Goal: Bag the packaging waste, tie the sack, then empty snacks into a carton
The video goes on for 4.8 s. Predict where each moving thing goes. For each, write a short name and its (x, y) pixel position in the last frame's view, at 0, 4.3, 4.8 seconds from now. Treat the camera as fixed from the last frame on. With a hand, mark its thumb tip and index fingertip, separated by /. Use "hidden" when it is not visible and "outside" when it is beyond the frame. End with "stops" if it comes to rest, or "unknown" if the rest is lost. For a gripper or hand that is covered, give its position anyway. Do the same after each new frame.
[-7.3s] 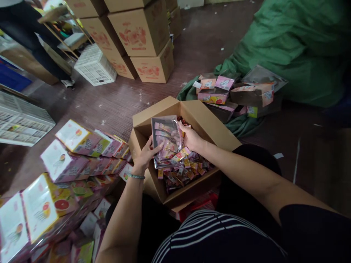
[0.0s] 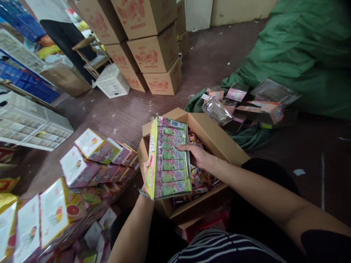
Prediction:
right hand: (177, 149)/(172, 146) (194, 177)/(193, 168) (200, 199)/(199, 185)

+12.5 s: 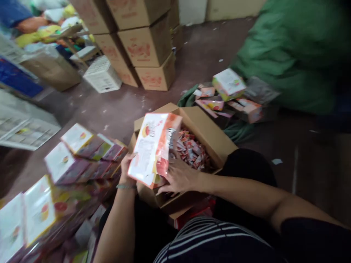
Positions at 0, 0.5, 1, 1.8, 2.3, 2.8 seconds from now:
orange and white snack box: (155, 148) (177, 115) (204, 118) hidden hidden hidden
yellow and pink grapefruit snack box: hidden hidden hidden (126, 251) outside outside
right hand: (156, 195)/(151, 167) (179, 132)/(186, 124) (194, 138)/(196, 127) (191, 205)/(187, 199) (190, 206)/(188, 200) (163, 210)/(160, 194)

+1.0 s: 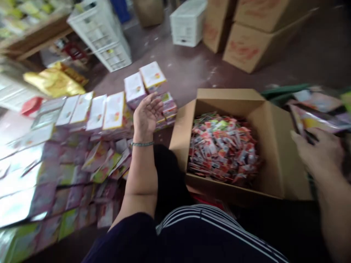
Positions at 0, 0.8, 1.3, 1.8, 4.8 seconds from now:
orange and white snack box: (317, 121) hidden hidden hidden outside
yellow and pink grapefruit snack box: hidden (138, 173) (141, 184) (102, 148) (225, 113)
left hand: (149, 102)/(154, 99) (147, 172)/(147, 163) (145, 184)/(141, 179) (99, 158)/(96, 151) (193, 103)/(209, 105)
right hand: (271, 135)/(278, 125) (207, 185)/(203, 179) (206, 185)/(205, 180) (192, 171)/(193, 159) (239, 132)/(252, 116)

